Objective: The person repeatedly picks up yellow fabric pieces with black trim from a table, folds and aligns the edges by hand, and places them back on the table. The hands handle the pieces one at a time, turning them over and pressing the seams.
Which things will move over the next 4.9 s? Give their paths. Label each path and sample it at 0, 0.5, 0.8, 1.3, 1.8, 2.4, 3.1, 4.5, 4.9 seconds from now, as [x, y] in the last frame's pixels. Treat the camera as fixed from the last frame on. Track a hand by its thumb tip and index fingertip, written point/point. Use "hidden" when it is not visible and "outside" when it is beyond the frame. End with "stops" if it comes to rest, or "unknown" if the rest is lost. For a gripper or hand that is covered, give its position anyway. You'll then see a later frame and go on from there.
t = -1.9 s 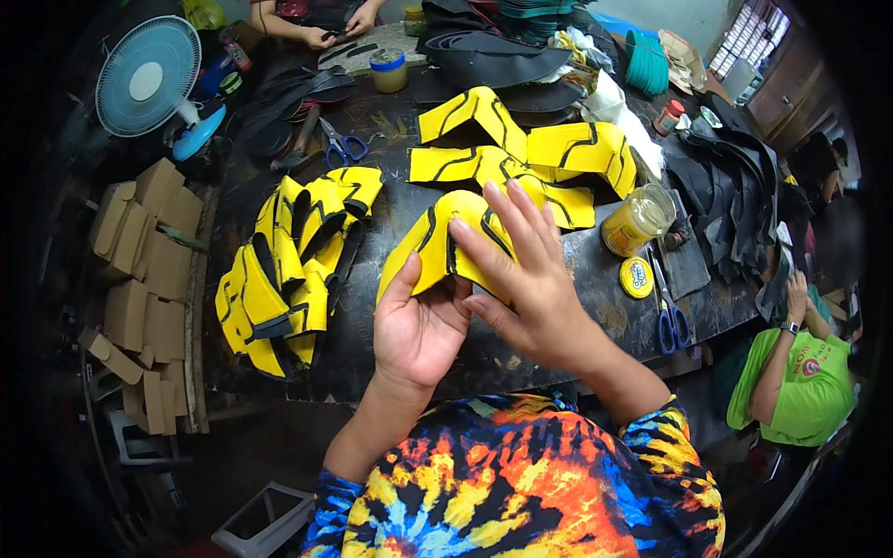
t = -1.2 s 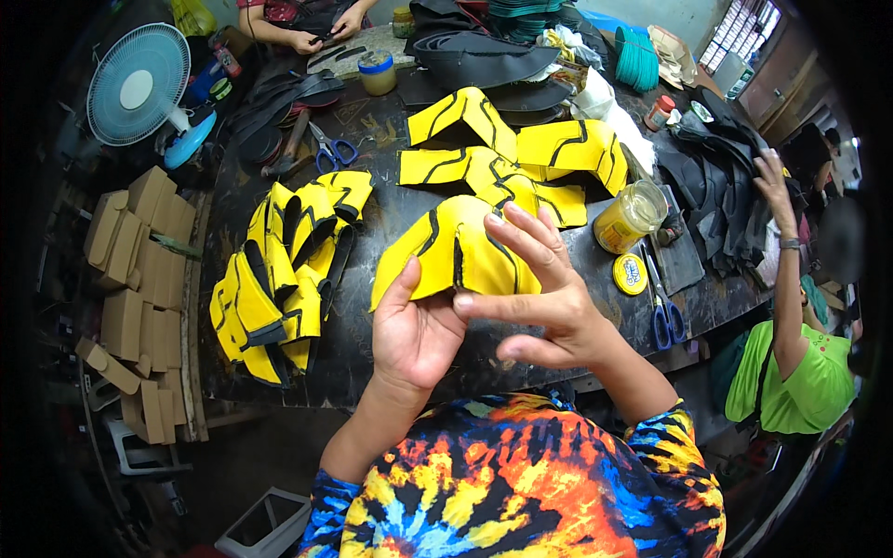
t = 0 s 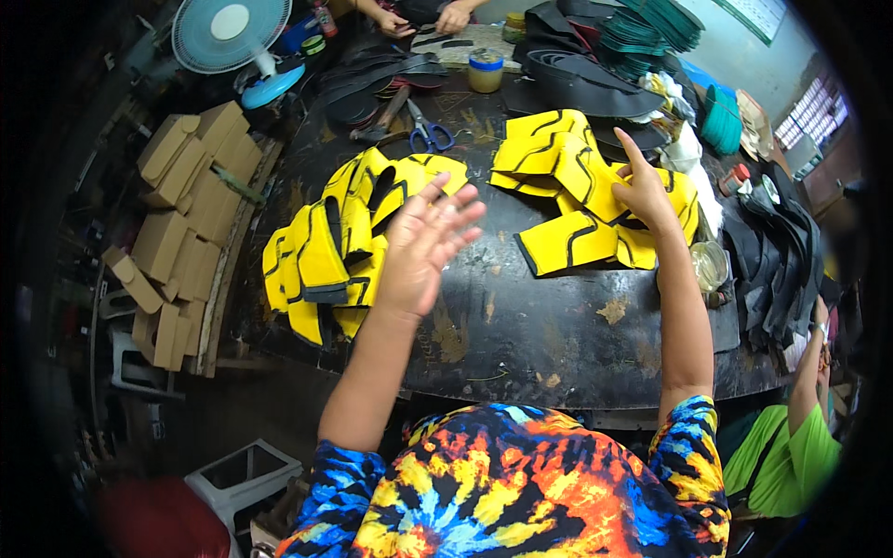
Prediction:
yellow fabric piece with black trim: [434, 174] [434, 174] [427, 178] [559, 199] [543, 252] [540, 262] [516, 256] [559, 280] [521, 253]
left hand: [437, 201]/[440, 177] [466, 181]/[476, 142] [452, 183]/[455, 153] [510, 177]/[482, 204] [538, 290]/[543, 254] [533, 303]/[536, 258] [536, 296]/[547, 270] [477, 262]/[524, 246] [475, 246]/[502, 227]
right hand: [618, 188]/[617, 129] [570, 256]/[583, 187] [568, 316]/[582, 243] [568, 285]/[629, 210] [588, 304]/[612, 236] [569, 305]/[571, 274] [633, 403]/[633, 347] [579, 314]/[612, 234] [686, 288]/[707, 265]

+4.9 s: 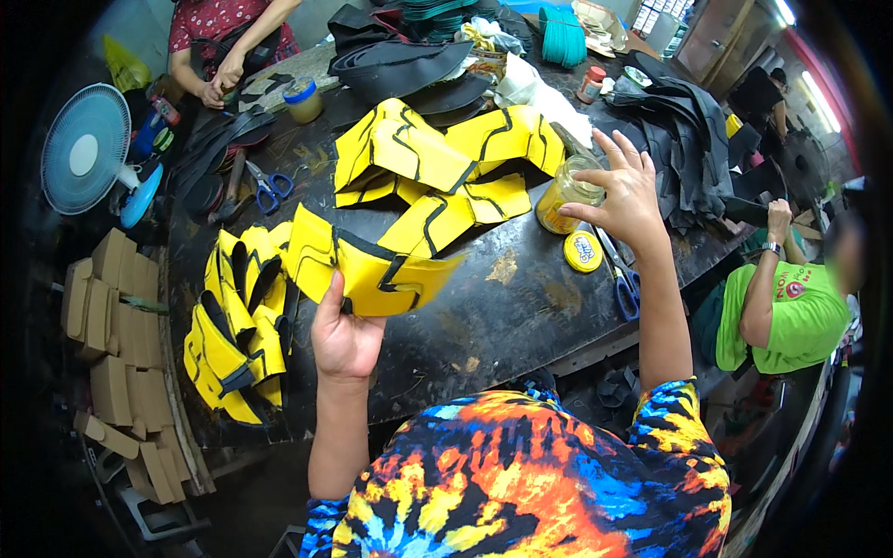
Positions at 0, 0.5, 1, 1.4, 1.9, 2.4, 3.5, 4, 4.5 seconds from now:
yellow fabric piece with black trim: [366, 268] [331, 291] [314, 301] [340, 280] [386, 266] [279, 286] [338, 285] [339, 276] [380, 273]
left hand: [330, 280]/[349, 249] [311, 302]/[337, 297] [328, 329]/[345, 330] [322, 294]/[349, 257] [325, 274]/[356, 242] [312, 297]/[297, 257] [339, 284]/[342, 253] [318, 281]/[341, 248] [342, 285]/[376, 248]
right hand: [572, 213]/[585, 180] [546, 270]/[552, 223] [424, 351]/[396, 319] [423, 299]/[410, 279] [429, 318]/[410, 252] [525, 230]/[544, 176] [411, 308]/[386, 254] [411, 342]/[394, 304] [403, 314]/[396, 239]

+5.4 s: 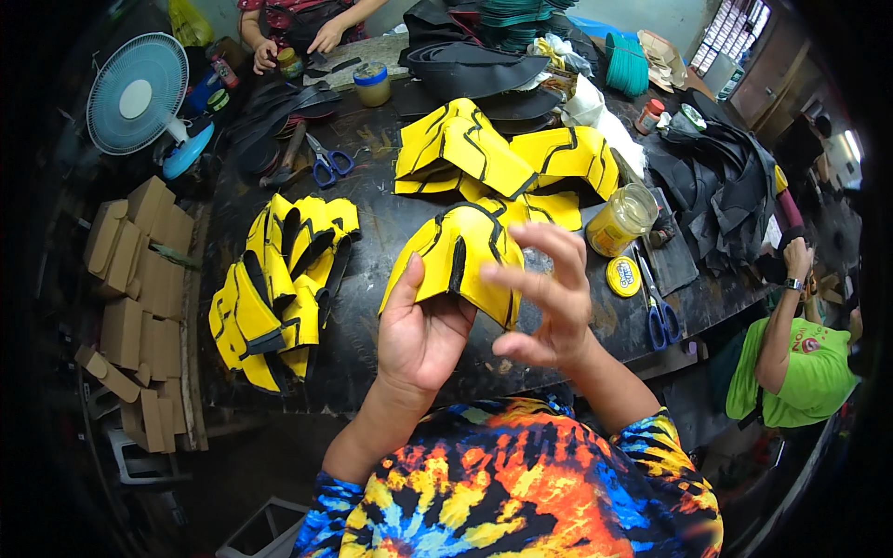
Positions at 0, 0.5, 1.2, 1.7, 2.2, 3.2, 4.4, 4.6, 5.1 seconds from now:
yellow fabric piece with black trim: [455, 255] [426, 262] [388, 229] [403, 202] [398, 188] stops
yellow fabric piece with black trim: hidden hidden hidden [280, 229] [408, 219] [438, 281] [432, 282] [430, 281] [408, 276]
left hand: [404, 258]/[443, 231] [408, 259]/[425, 222] [370, 204]/[372, 190] [292, 225]/[281, 208] [402, 252]/[398, 233] [427, 305]/[426, 265] [451, 320]/[445, 271] [430, 308]/[432, 262] [385, 282]/[398, 245]
right hand: [480, 350]/[480, 281] [480, 309]/[482, 238] [464, 281]/[467, 204] [434, 226]/[432, 166] [437, 247]/[476, 172] [619, 238]/[635, 210] [492, 308]/[484, 282] [509, 341]/[498, 286] [492, 336]/[472, 305]

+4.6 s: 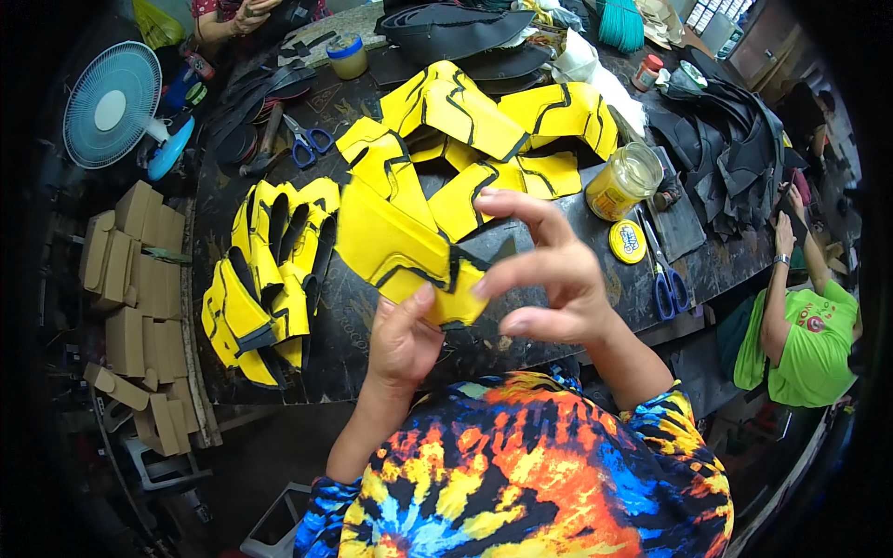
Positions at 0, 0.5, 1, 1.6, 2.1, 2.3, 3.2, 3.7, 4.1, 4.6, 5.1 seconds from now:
yellow fabric piece with black trim: [416, 259] [392, 258] [429, 261] [440, 257] [405, 246] [398, 232] [413, 233] [440, 231] [435, 225] [414, 229] [410, 270]
left hand: [417, 290]/[418, 238] [369, 264]/[380, 224] [370, 259]/[411, 230] [356, 258]/[395, 226] [336, 253]/[374, 218] [371, 257]/[389, 223] [387, 256]/[414, 219] [398, 254]/[431, 216] [385, 245]/[420, 208] [388, 253]/[423, 213] [380, 268]/[397, 234]
right hand: [502, 325]/[485, 266] [485, 317]/[462, 283] [483, 262]/[473, 231] [474, 309]/[476, 264] [618, 196]/[636, 171] [649, 186]/[667, 170] [472, 309]/[462, 261] [467, 278]/[465, 208] [482, 320]/[473, 232] [478, 303]/[479, 225] [487, 300]/[469, 202]

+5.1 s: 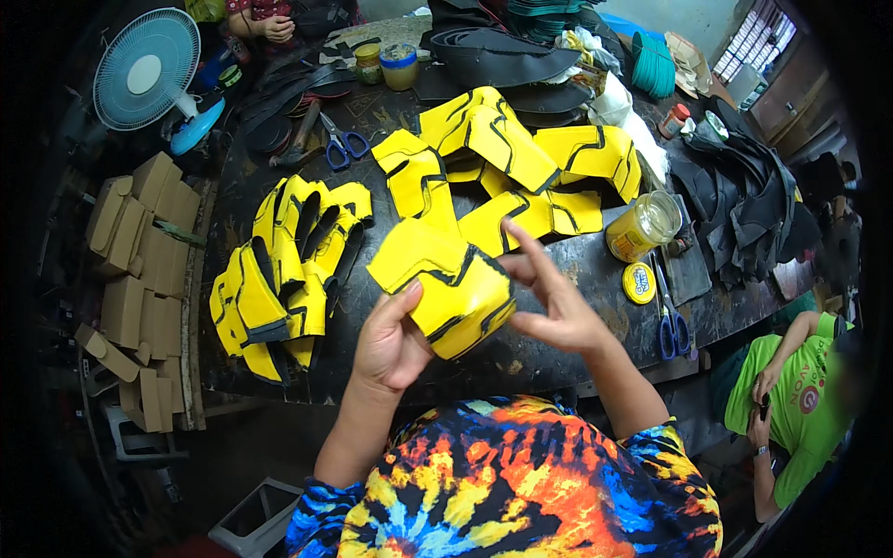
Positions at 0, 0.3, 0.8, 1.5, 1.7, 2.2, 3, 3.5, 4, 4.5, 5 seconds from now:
yellow fabric piece with black trim: [444, 286] [411, 252] [455, 178] stops
yellow fabric piece with black trim: [255, 293] [255, 293] [255, 293] [223, 268] [407, 269] [521, 289] [498, 312] [477, 274] [443, 270] [444, 274] [439, 278]
left hand: [410, 280]/[428, 250] [366, 220]/[352, 192] [334, 238]/[333, 211] [253, 296]/[183, 257] [412, 328]/[353, 250] [496, 352]/[495, 322] [427, 302]/[477, 302] [456, 310]/[482, 294] [437, 303]/[439, 257] [467, 309]/[459, 270] [474, 313]/[468, 269]
right hand: [510, 324]/[503, 229] [482, 287]/[496, 207] [484, 199]/[508, 135] [486, 323]/[510, 224] [472, 321]/[516, 204] [536, 312]/[567, 208] [520, 336]/[501, 251] [558, 337]/[584, 242] [642, 237]/[660, 217] [581, 312]/[581, 261] [508, 301]/[499, 272]

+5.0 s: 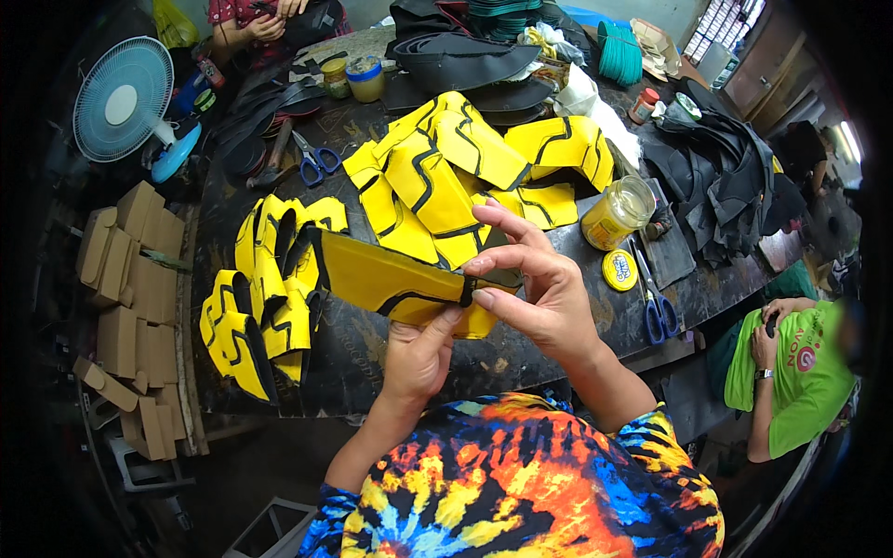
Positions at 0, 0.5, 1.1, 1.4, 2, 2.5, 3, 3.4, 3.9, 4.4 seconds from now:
yellow fabric piece with black trim: [414, 283] [412, 268] [413, 270] [427, 278] [403, 276] [394, 271] [386, 265] [389, 270] [406, 265] [413, 260]
left hand: [451, 315]/[441, 272] [422, 292]/[421, 253] [405, 288]/[420, 252] [382, 291]/[408, 250] [379, 285]/[399, 250] unknown
right hand: [481, 300]/[469, 272] [591, 398]/[555, 348] [487, 332]/[477, 262] [483, 316]/[471, 229] [485, 308]/[470, 282] [477, 330]/[473, 284] [563, 266]/[583, 227] [612, 230]/[629, 204] [546, 320]/[544, 260] [485, 332]/[479, 294]

